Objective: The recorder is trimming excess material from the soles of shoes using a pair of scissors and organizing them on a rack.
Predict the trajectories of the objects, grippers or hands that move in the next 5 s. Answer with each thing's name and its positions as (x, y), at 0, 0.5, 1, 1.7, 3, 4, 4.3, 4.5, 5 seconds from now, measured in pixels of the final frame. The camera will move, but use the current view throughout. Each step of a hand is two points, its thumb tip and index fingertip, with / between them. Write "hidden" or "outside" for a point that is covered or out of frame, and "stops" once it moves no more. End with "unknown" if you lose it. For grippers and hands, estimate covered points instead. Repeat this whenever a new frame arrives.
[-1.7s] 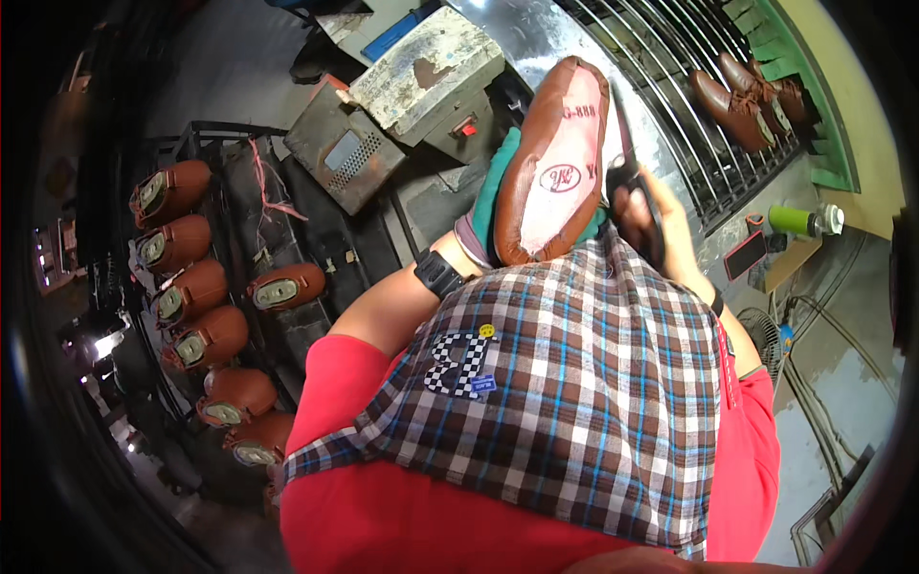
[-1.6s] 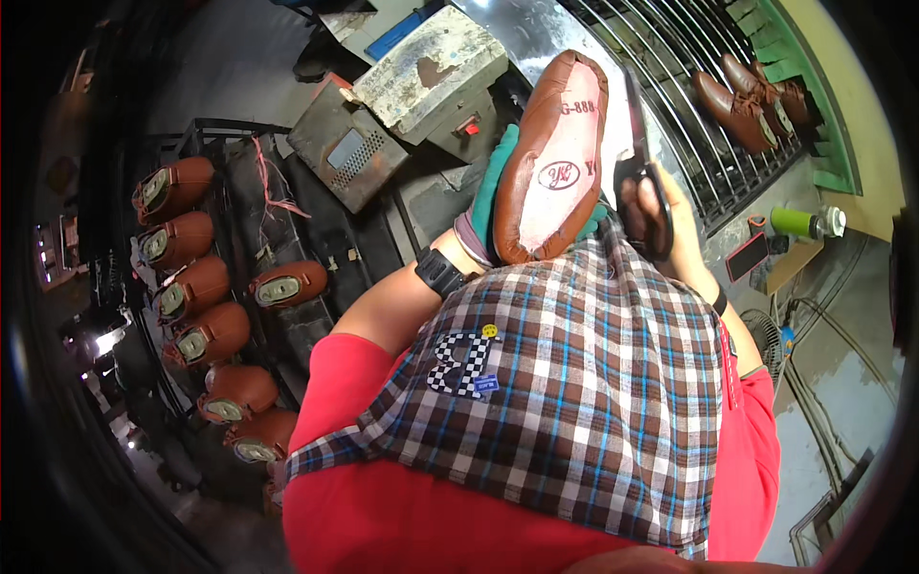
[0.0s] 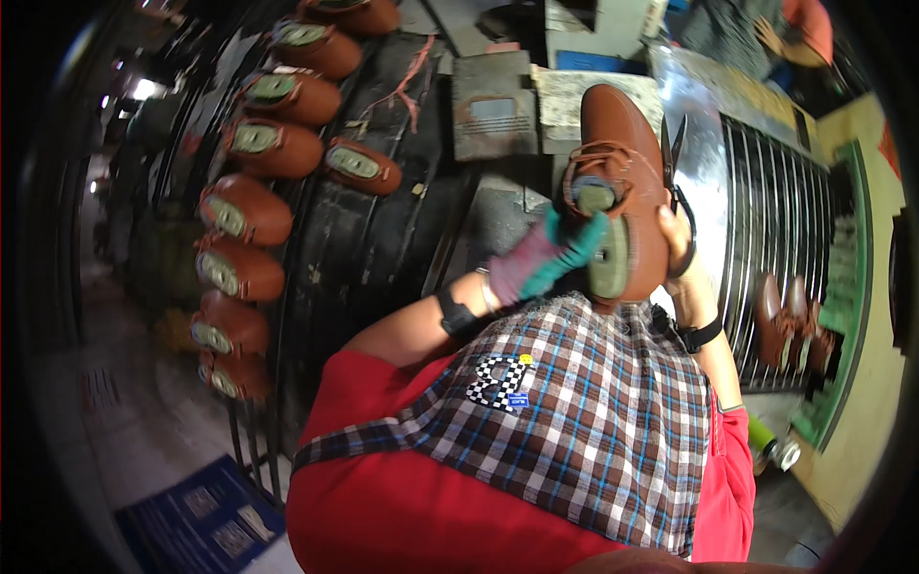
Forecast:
black-handled scissors: (673, 194) (635, 211) (667, 250) (635, 298) (680, 276) (681, 271) (683, 281) (686, 281) (731, 201)
brown leather shoe: (620, 194) (384, 141) (324, 261) stops
brown leather shoe: (773, 323) (773, 323) (773, 323) (740, 134) (642, 232) (641, 214) (636, 214) (638, 220) (651, 195)
left hand: (579, 215)/(574, 170) (386, 133)/(381, 133) (389, 174)/(390, 165) (720, 150)/(718, 118) (645, 221)/(665, 227) (627, 220)/(655, 226) (619, 219)/(648, 222) (630, 218)/(654, 225) (622, 144)/(651, 144)
right hand: (661, 204)/(635, 183) (629, 223)/(623, 203) (656, 247)/(668, 240) (628, 295)/(648, 286) (694, 309)/(689, 272) (674, 296)/(681, 250) (710, 315)/(700, 279) (719, 314)/(701, 279) (729, 217)/(717, 189)

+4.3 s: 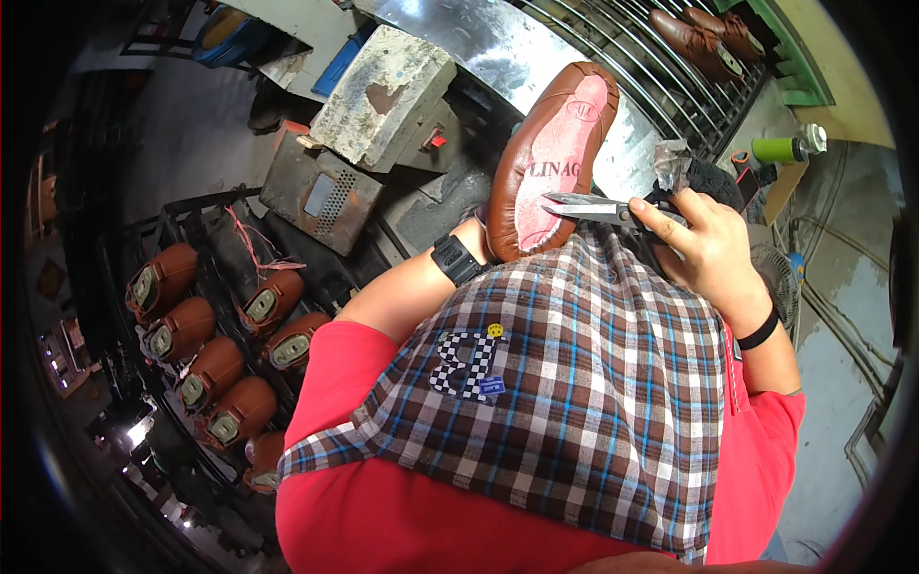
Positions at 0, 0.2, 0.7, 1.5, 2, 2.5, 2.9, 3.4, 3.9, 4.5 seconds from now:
black-handled scissors: (620, 212) (621, 210) (651, 122) (598, 109) (590, 161) (605, 156) (673, 223) (675, 221) (738, 182) (645, 168)
brown leather shoe: (553, 164) (557, 168) (552, 131) (544, 133) (327, 212) (302, 324) stops
brown leather shoe: (696, 44) (696, 44) (696, 44) (696, 44) (696, 44) (696, 44) (696, 44) (786, 97) (760, 57) (595, 80)
left hand: (539, 175)/(570, 169) (550, 170)/(577, 170) (514, 98)/(548, 92) (532, 173)/(525, 139) (293, 213)/(301, 206) (390, 202)/(368, 181) (692, 79)/(698, 33) (756, 109)/(759, 87) (689, 26)/(720, 56) (569, 110)/(601, 120)
right hand: (662, 239)/(635, 203) (670, 235)/(635, 202) (653, 138)/(633, 117) (583, 144)/(582, 97) (581, 185)/(584, 147) (592, 153)/(597, 140) (664, 240)/(683, 225) (664, 236)/(682, 222) (723, 196)/(750, 165) (672, 216)/(665, 160)

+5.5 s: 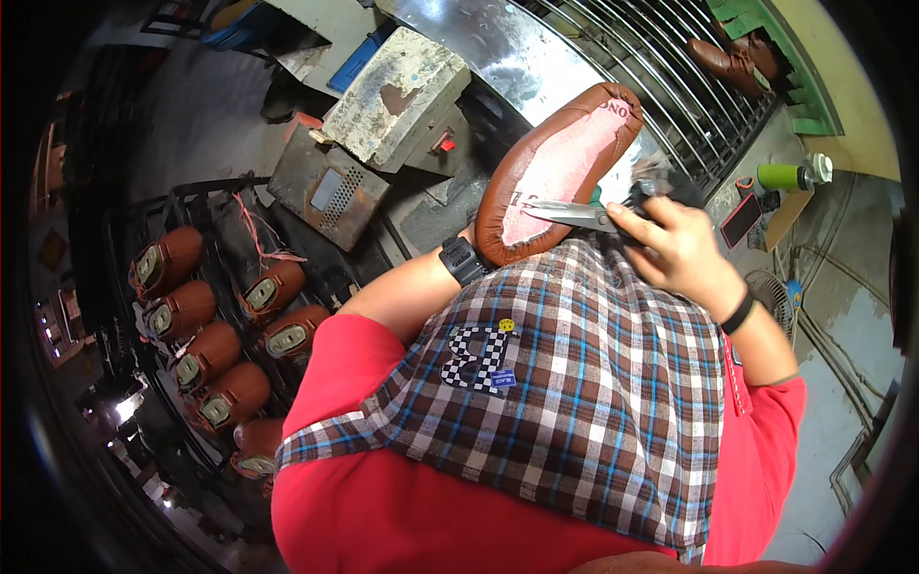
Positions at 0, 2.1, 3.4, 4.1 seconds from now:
black-handled scissors: (599, 217) (496, 252) (586, 259) (639, 185)
brown leather shoe: (557, 175) (364, 471) hidden hidden
brown leather shoe: (729, 67) (729, 67) (595, 62) (525, 168)
left hand: (560, 179)/(580, 150) (352, 473)/(346, 482) (600, 79)/(587, 27) (551, 108)/(584, 126)
right hand: (637, 246)/(610, 210) (508, 275)/(493, 255) (588, 288)/(595, 255) (658, 223)/(654, 178)

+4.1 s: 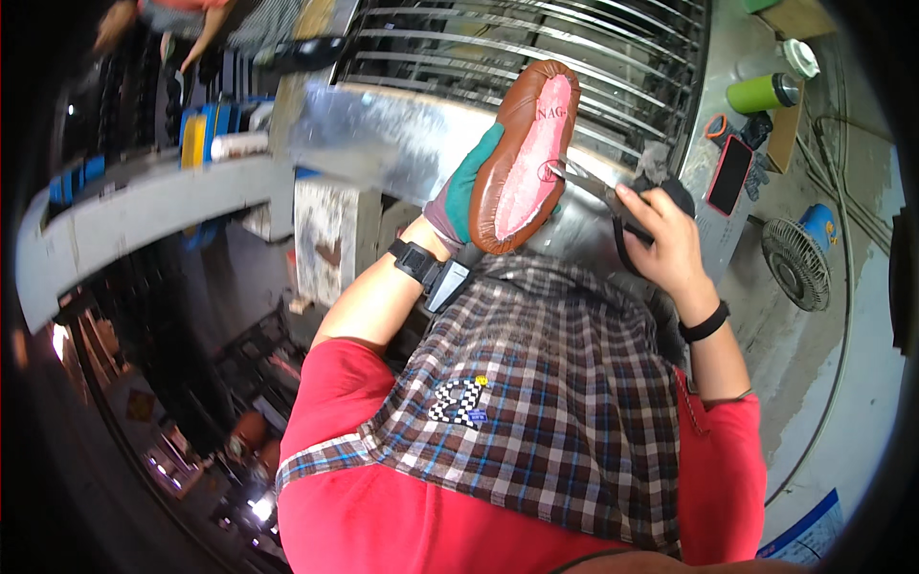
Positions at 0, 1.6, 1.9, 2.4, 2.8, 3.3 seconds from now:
black-handled scissors: (610, 197) (561, 271) (562, 279) (577, 218) (571, 139) hidden
brown leather shoe: (524, 158) (511, 231) (511, 240) (509, 251) (449, 208) (548, 244)
left hand: (500, 131)/(546, 137) (478, 219)/(525, 208) (481, 225)/(529, 217) (472, 233)/(523, 217) (418, 229)/(452, 194) (469, 293)/(451, 232)
right hand: (636, 235)/(624, 190) (619, 281)/(572, 269) (612, 288)/(567, 276) (573, 230)/(565, 199) (580, 149)/(570, 156) (556, 172)/(527, 202)

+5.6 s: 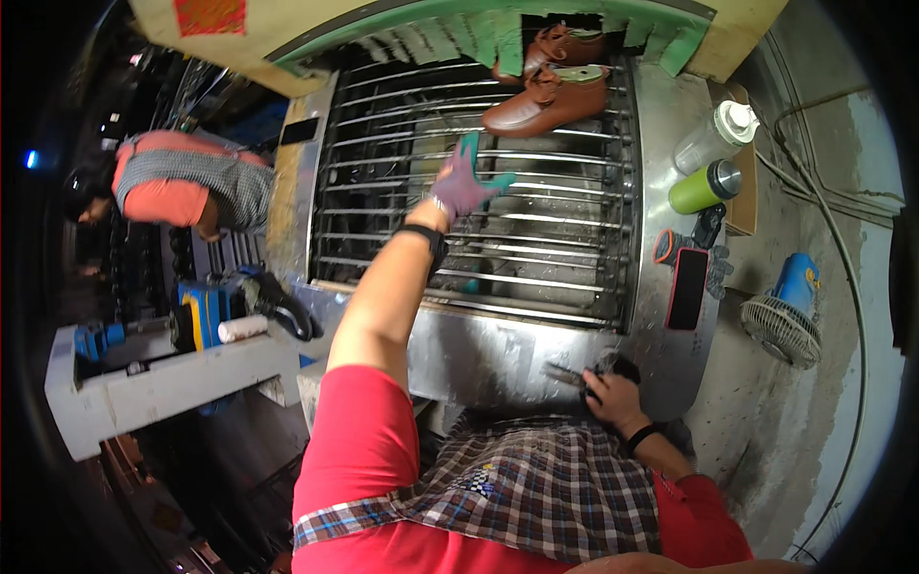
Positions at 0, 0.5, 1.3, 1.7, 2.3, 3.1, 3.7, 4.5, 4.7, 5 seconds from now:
black-handled scissors: (582, 382) (594, 386) (517, 398) (525, 428) (528, 428) (508, 441) (484, 435) (462, 429) (477, 421) (528, 379)
brown leather shoe: (547, 103) (557, 103) (438, 408) (458, 437) (469, 428) (447, 443) (426, 475) (435, 487) (406, 490) (392, 548)
left hand: (510, 182)/(467, 134) (571, 128)/(527, 95) (439, 364)/(465, 358) (465, 396)/(493, 395) (484, 398)/(507, 398) (470, 408)/(488, 397) (454, 457)/(426, 414) (415, 481)/(416, 466) (393, 490)/(392, 486) (386, 508)/(383, 508)
right hand: (590, 399)/(584, 373) (577, 416)/(570, 390) (559, 409)/(513, 395) (573, 427)/(525, 428) (569, 429)/(527, 426) (549, 446)/(505, 440) (479, 380)/(458, 390) (462, 448)/(460, 420) (477, 436)/(470, 417) (526, 380)/(522, 380)

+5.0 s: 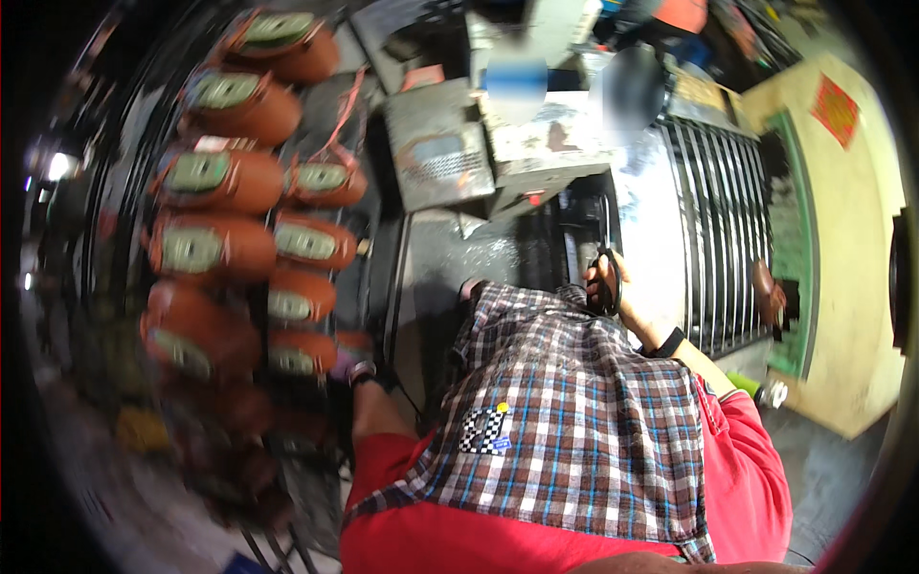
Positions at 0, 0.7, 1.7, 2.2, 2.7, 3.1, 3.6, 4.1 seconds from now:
black-handled scissors: (606, 261) (687, 264) (679, 285) (687, 283) (656, 286) (664, 312) (647, 324) (647, 304)
brown leather shoe: (770, 294) (770, 294) (752, 108) (667, 181) (581, 267) (592, 301) (587, 295) (588, 290)
left hand: (370, 304)/(367, 302) (465, 265)/(452, 254) (725, 130)/(714, 97) (668, 159)/(683, 182) (545, 244)/(603, 260) (577, 283)/(615, 292) (571, 276)/(614, 282) (564, 274)/(610, 276)
right hand: (607, 261)/(597, 259) (675, 272)/(689, 258) (664, 305)/(668, 277) (687, 299)/(694, 271) (685, 311)/(666, 275) (700, 324)/(676, 305) (680, 340)/(658, 318) (644, 317)/(636, 287)

